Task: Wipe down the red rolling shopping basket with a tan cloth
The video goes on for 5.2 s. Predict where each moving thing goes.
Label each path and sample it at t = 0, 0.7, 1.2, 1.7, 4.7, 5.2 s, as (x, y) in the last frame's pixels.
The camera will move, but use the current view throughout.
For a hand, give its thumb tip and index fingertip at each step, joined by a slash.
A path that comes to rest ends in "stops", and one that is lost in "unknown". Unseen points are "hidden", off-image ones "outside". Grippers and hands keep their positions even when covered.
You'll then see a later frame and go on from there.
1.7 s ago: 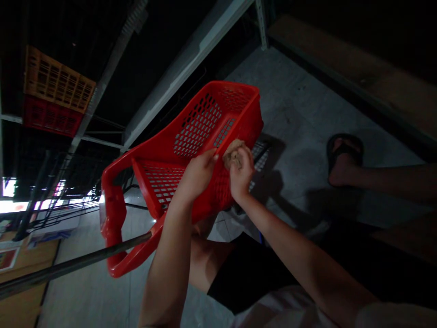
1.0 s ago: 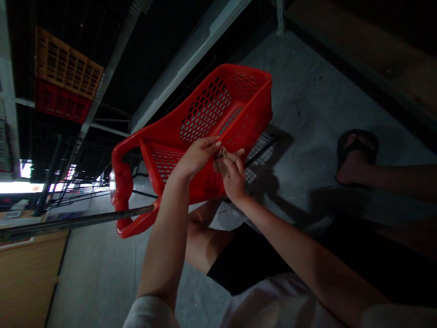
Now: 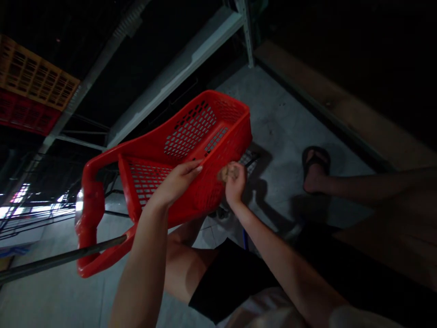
red rolling shopping basket: (178, 170) (173, 175) (175, 173) (175, 174) (182, 162) (175, 164)
tan cloth: (228, 172) (218, 189) (233, 163) (252, 133) hidden (214, 193)
left hand: (208, 167)/(211, 164) (205, 168)/(209, 166) (207, 170)/(210, 166) (208, 171)/(214, 169) (214, 160)/(221, 159) (210, 145)/(217, 145)
right hand: (232, 174)/(231, 165) (220, 191)/(218, 183) (230, 172)/(230, 162) (249, 135)/(253, 124) unknown

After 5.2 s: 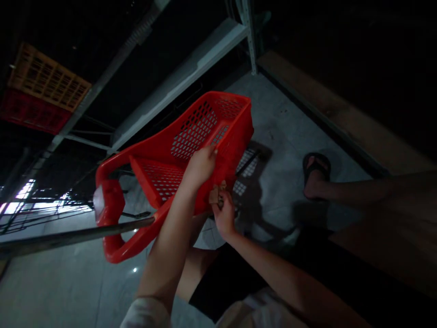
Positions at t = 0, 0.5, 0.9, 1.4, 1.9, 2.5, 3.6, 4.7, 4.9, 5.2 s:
red rolling shopping basket: (183, 166) (141, 191) (143, 176) (138, 179) (136, 171) (142, 170) (168, 160) (160, 151) (153, 154) (150, 156)
tan cloth: (217, 194) (191, 168) (150, 180) (200, 139) (163, 173) (169, 166) (225, 177) (157, 159) (179, 163) (215, 173)
left hand: (216, 149)/(222, 149) (120, 247)/(121, 230) (140, 212)/(142, 206) (139, 208)/(139, 203) (133, 210)/(147, 200) (144, 197)/(159, 189) (135, 203)/(153, 185) (121, 181)/(138, 179) stops
right hand: (215, 200)/(216, 192) (188, 185)/(187, 182) (153, 202)/(148, 199) (201, 133)/(196, 133) (161, 184)/(154, 176) (172, 178)/(172, 170) (225, 180)/(223, 178) (166, 177)/(163, 170) (181, 172)/(178, 166) (209, 173)/(206, 171)

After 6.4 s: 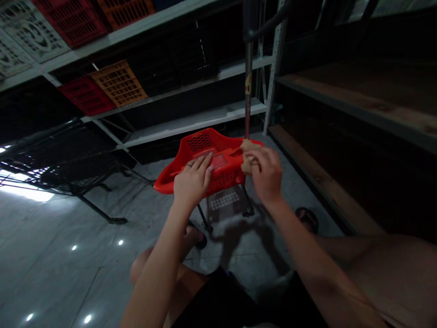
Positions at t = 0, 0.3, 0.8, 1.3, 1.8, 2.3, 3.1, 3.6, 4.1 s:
red rolling shopping basket: (206, 164) (207, 162) (204, 166) (205, 164) (209, 168) (214, 166) (213, 165) (225, 163) (233, 160)
tan cloth: (249, 155) (231, 159) (236, 160) (198, 164) (191, 179) (224, 161) (189, 176) (235, 159) (207, 168)
left hand: (210, 167)/(210, 154) (215, 165)/(214, 153) (238, 171)/(230, 141) (200, 171)/(199, 158) (193, 175)/(193, 163) (227, 169)/(228, 157) (188, 174)/(189, 165) (233, 166)/(230, 159) (208, 173)/(213, 164)
right hand: (255, 162)/(243, 156) (246, 158)/(233, 152) (234, 155)/(228, 143) (237, 150)/(244, 155) (245, 150)/(250, 155) (255, 149)/(259, 153) (233, 151)/(238, 156) (251, 145)/(246, 145) (255, 142)/(251, 146)

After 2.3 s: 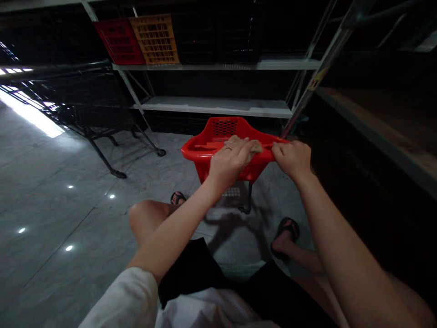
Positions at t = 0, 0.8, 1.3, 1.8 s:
red rolling shopping basket: (229, 150) (230, 148) (241, 151) (250, 149)
tan cloth: (244, 145) (207, 149) (255, 147) (225, 148)
left hand: (245, 153)/(250, 143) (206, 147)/(209, 140) (252, 152)/(251, 146) (225, 152)/(232, 146)
right hand: (275, 146)/(276, 151) (255, 140)/(256, 148) (274, 140)/(267, 140) (279, 138)/(272, 142)

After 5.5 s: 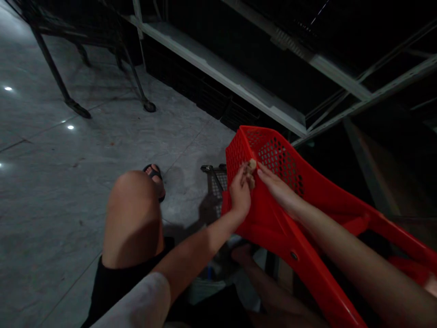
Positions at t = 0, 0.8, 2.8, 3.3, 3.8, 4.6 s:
red rolling shopping basket: (297, 214) (294, 212) (288, 203) (286, 201) (294, 214) (297, 222)
tan cloth: (250, 170) (236, 156) (231, 170) (228, 162) (248, 180) (264, 192)
left hand: (249, 177)/(250, 163) (236, 159)/(235, 151) (228, 163)/(225, 156) (226, 165)/(228, 157) (245, 185)/(245, 170) (261, 191)/(262, 173)
right hand: (255, 169)/(251, 161) (261, 196)/(254, 169) (259, 193)/(250, 166) (258, 190)/(249, 163) (258, 177)/(247, 169) unknown

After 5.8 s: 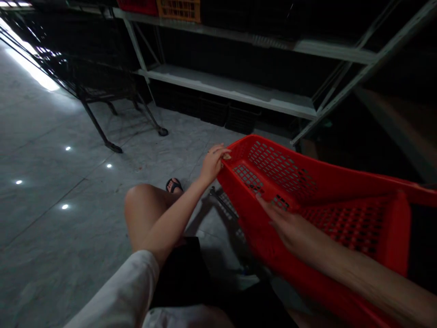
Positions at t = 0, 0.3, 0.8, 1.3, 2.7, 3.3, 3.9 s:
red rolling shopping basket: (307, 214) (334, 209) (327, 193) (313, 165) (283, 159) (288, 161) (325, 176)
tan cloth: hidden hidden hidden (225, 178) (237, 170) (244, 183) (255, 171)
left hand: (223, 156)/(234, 154) (225, 165)/(238, 166) (220, 185)/(234, 184) (237, 190)/(250, 185) (238, 174)/(233, 165) (242, 192)/(238, 175) (257, 168)/(272, 161)
right hand: (275, 223)/(252, 193) (305, 227)/(276, 202) (313, 213)/(286, 202) (275, 183)/(276, 192) (238, 165)/(237, 157) (245, 170)/(241, 162) (257, 214)/(245, 201)

